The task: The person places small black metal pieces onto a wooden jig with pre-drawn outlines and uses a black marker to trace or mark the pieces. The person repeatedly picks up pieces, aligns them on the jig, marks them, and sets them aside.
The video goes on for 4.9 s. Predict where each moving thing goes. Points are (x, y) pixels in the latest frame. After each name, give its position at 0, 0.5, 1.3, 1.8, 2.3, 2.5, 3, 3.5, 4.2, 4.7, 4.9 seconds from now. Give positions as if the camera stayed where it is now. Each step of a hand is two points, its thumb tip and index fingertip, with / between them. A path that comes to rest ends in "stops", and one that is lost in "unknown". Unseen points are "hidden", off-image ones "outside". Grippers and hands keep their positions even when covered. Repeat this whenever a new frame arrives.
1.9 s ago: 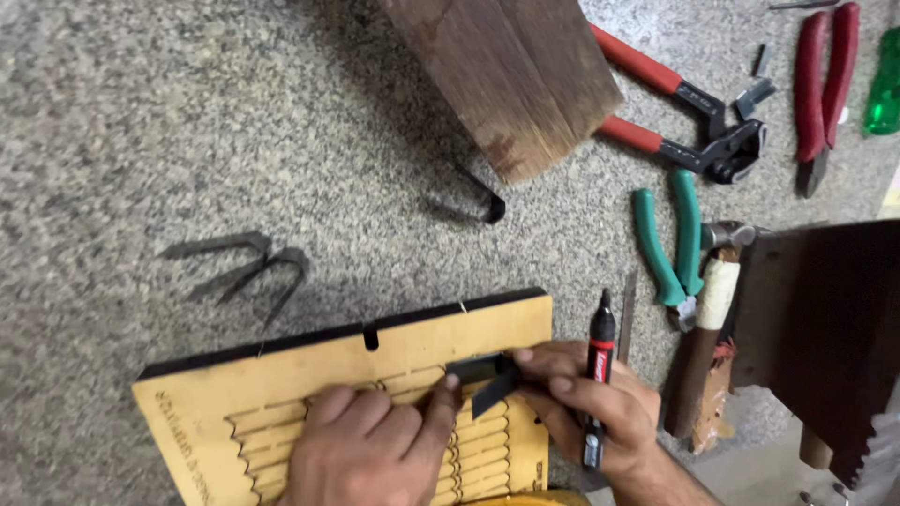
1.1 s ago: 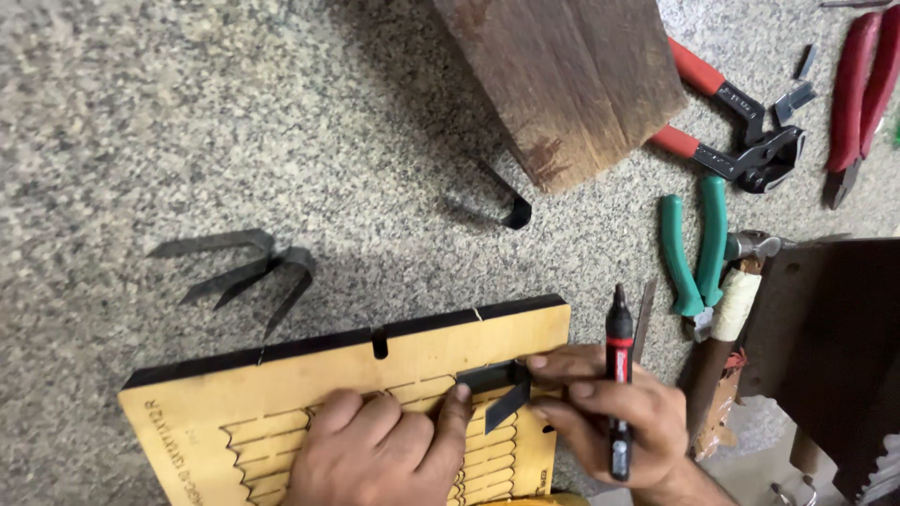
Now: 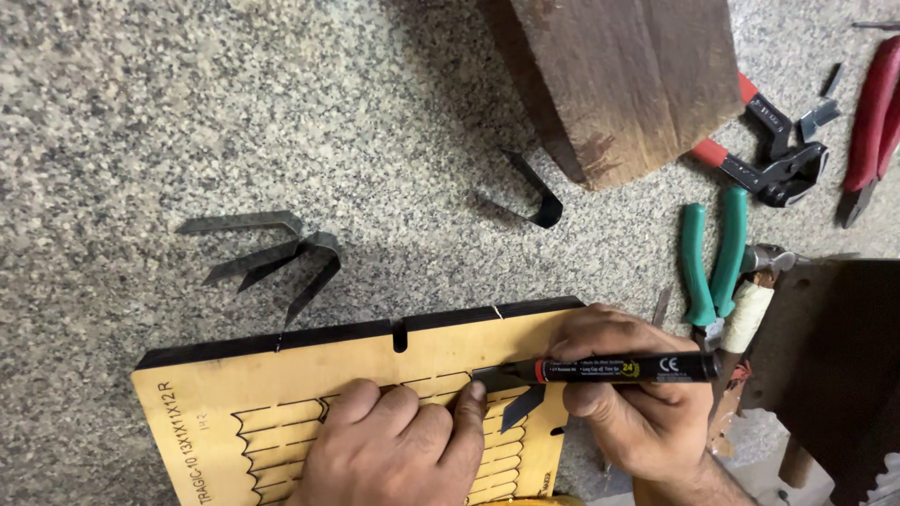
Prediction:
black marker with red band: (605, 370) (613, 367) (613, 376) (702, 363) (569, 432) (563, 453) (612, 406) (603, 365) (599, 357) (586, 367) (590, 334)
bent black metal strip: (517, 396) (515, 396) (518, 396) (511, 391) (492, 431) (491, 443) (494, 398) (501, 368) (499, 358) (495, 371) (498, 339)
left hand: (464, 417)/(461, 405) (463, 416)/(462, 407) (468, 414)/(465, 407) (456, 428)/(461, 406) (460, 461)/(462, 432) outside/(466, 472) (477, 440)/(462, 429) (466, 396)/(453, 393) (468, 389)/(453, 350) (456, 380)/(454, 353) (460, 347)/(455, 328)
right hand: (566, 394)/(566, 355) (578, 392)/(572, 350) (577, 405)/(568, 355) (686, 391)/(699, 356) (521, 436)/(541, 435) (518, 445)/(534, 455) (550, 401)/(583, 395) (545, 369)/(585, 345) (520, 372)/(562, 354) (516, 383)/(555, 369) (520, 352)/(557, 331)

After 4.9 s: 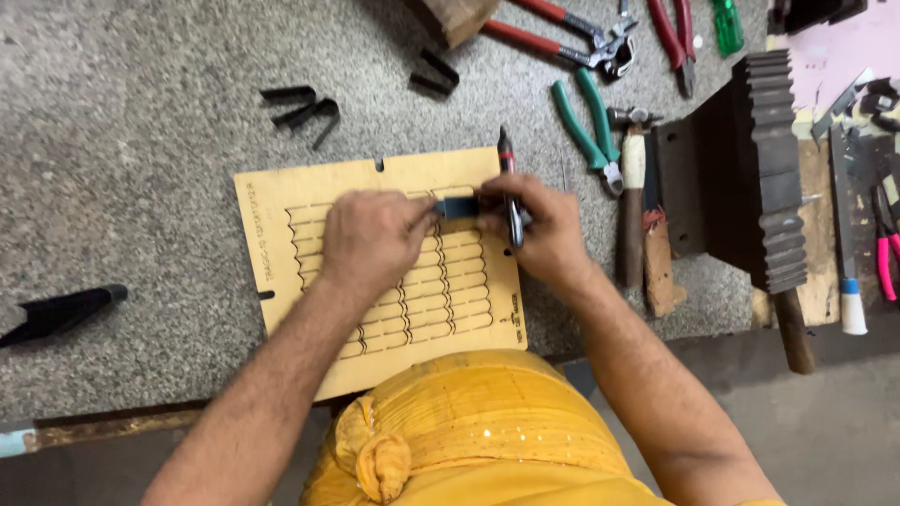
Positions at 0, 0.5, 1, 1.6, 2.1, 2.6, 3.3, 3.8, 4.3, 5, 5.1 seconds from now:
black marker with red band: (509, 188) (509, 162) (504, 160) (503, 159) (504, 159) (527, 159) (496, 231) (495, 232) (498, 232) (546, 227) (554, 220)
bent black metal strip: (458, 208) (457, 190) (454, 186) (453, 187) (453, 187) (453, 188) (454, 186) (454, 187) (455, 187) (454, 190) (452, 194)
left hand: (437, 217)/(434, 211) (434, 195)/(429, 187) (430, 189)/(427, 185) (430, 190)/(427, 187) (433, 192)/(426, 185) (432, 191)/(427, 188) (432, 191)/(425, 188) (432, 190)/(425, 189) (432, 191)/(425, 188) (430, 199)/(425, 194) (429, 196)/(425, 181)
right hand: (477, 220)/(486, 185) (474, 194)/(486, 161) (471, 193)/(485, 158) (471, 193)/(484, 158) (471, 194)/(485, 158) (497, 174)/(504, 136) (479, 232)/(487, 217) (479, 231)/(486, 216) (483, 229)/(489, 216) (535, 232)/(540, 204) (546, 230)/(547, 201)

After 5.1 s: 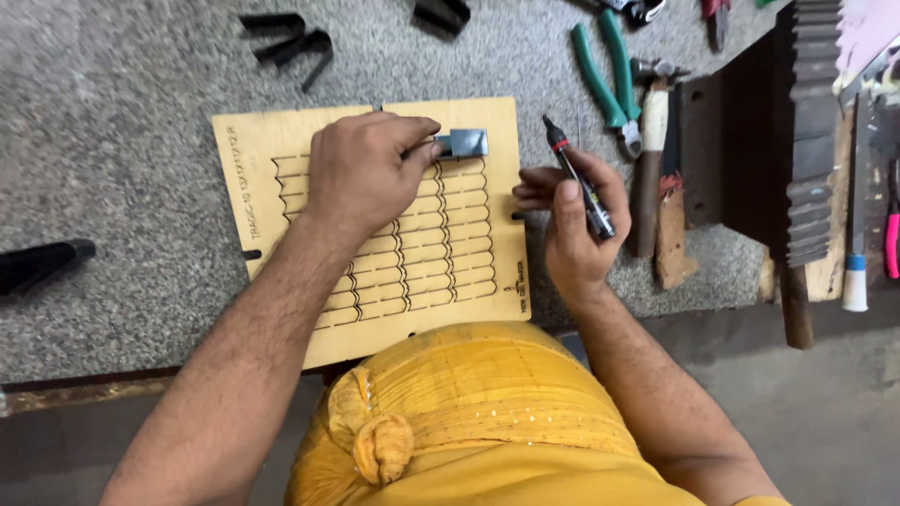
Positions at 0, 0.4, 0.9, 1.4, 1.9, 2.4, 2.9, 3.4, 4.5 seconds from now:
black marker with red band: (579, 177) (583, 181) (601, 181) (612, 184) (594, 171) (542, 117) (541, 111) (527, 94) (526, 93)
bent black metal strip: (465, 143) (485, 120) (421, 1) (398, 16) (375, 31) stops
bent black metal strip: (443, 15) (443, 15) (443, 15) (459, 73) (476, 132) (461, 133) (460, 140) (455, 133) (456, 133)
left hand: (440, 144)/(436, 127) (455, 112)/(458, 122) (425, 2)/outside outside/(455, 3) (480, 166)/(461, 105) (454, 153)/(446, 105) (439, 165)/(434, 113) (431, 128)/(428, 121) (435, 129)/(433, 121)
right hand: (570, 187)/(572, 155) (571, 185)/(568, 157) (588, 186)/(585, 159) (604, 192)/(599, 162) (566, 178)/(572, 149) (500, 139)/(516, 96) (489, 154)/(508, 105) (481, 142)/(492, 99) (479, 138)/(495, 95)

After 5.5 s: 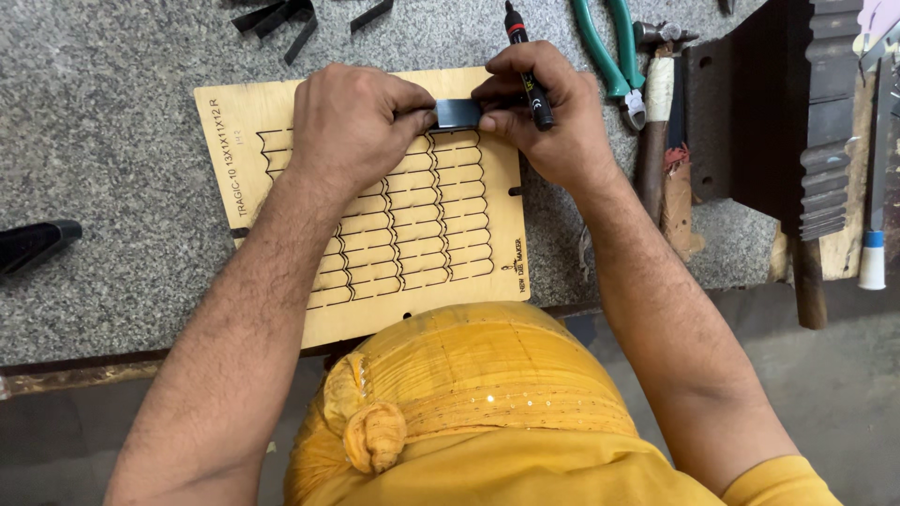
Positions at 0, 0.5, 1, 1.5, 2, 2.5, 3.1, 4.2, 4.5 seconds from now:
black marker with red band: (529, 67) (553, 70) (516, 173) (510, 168) (510, 166) (512, 167) (580, 159) (553, 114) (534, 109)
bent black metal strip: (457, 114) (455, 116) (459, 116) (459, 115) (458, 114) (459, 115) (458, 116) (471, 140) (466, 133)
left hand: (436, 112)/(433, 104) (435, 111)/(433, 102) (432, 114)/(431, 108) (433, 114)/(433, 105) (431, 114)/(431, 107) (431, 115)/(431, 106) (432, 114)/(431, 108) (449, 127)/(436, 128) (443, 134)/(427, 116)
right hand: (481, 117)/(496, 70) (514, 99)/(523, 49) (498, 178)/(505, 152) (494, 169)/(497, 144) (497, 168)/(499, 143) (497, 169)/(500, 145) (570, 163)/(573, 129) (508, 154)/(523, 102) (487, 151)/(507, 98)

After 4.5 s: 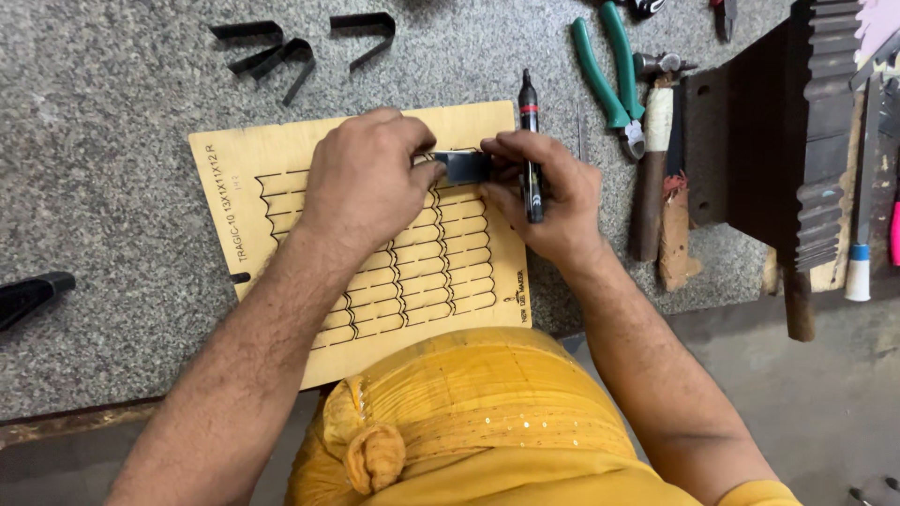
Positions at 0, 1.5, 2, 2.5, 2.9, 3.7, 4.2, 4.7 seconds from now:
black marker with red band: (530, 148) (524, 120) (523, 121) (522, 122) (521, 122) (537, 213) (517, 203) (567, 194)
bent black metal strip: (463, 169) (463, 149) stops
left hand: (440, 169)/(424, 151) (444, 173)/(429, 159) (445, 172)/(429, 160) (449, 181)/(427, 164) (443, 177)/(427, 166) (440, 155)/(421, 167) stops
right hand: (484, 186)/(505, 138) (488, 154)/(496, 106) (485, 155)/(495, 108) (485, 154)/(493, 108) (484, 156)/(493, 110) (532, 213)/(523, 185) (500, 207)/(511, 180) (561, 200)/(565, 173)

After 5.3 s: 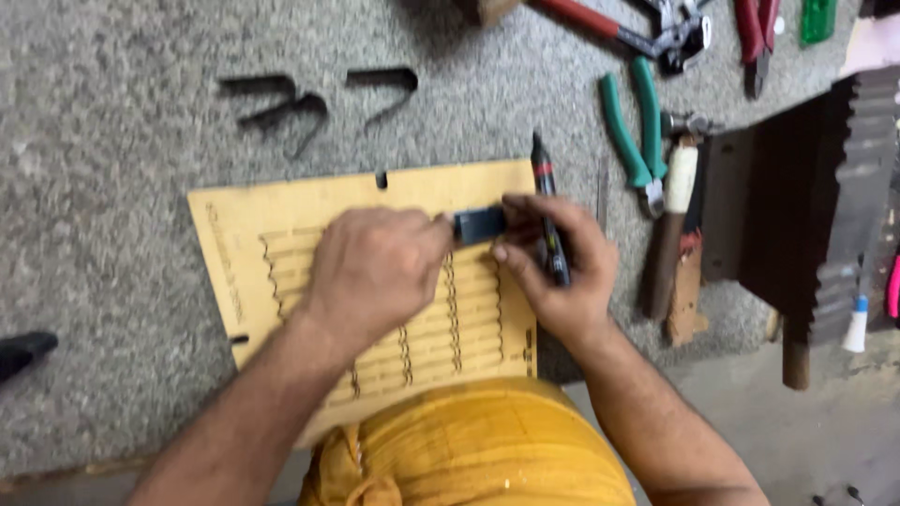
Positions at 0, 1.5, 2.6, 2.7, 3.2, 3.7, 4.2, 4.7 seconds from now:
black marker with red band: (550, 211) (571, 290) (570, 286) (577, 271) (592, 234) (558, 236) stops
bent black metal strip: (480, 225) (491, 289) (489, 285) stops
left hand: (438, 225)/(435, 246) (444, 293)/(449, 291) (450, 288)/(450, 292) (447, 288)/(447, 290) (452, 288)/(446, 295) stops
right hand: (499, 246)/(527, 201) (522, 322)/(554, 278) (522, 319)/(553, 275) (537, 312)/(557, 259) (570, 250)/(574, 231) (542, 251)/(539, 236) (535, 249)/(535, 232) (534, 254)/(534, 239)

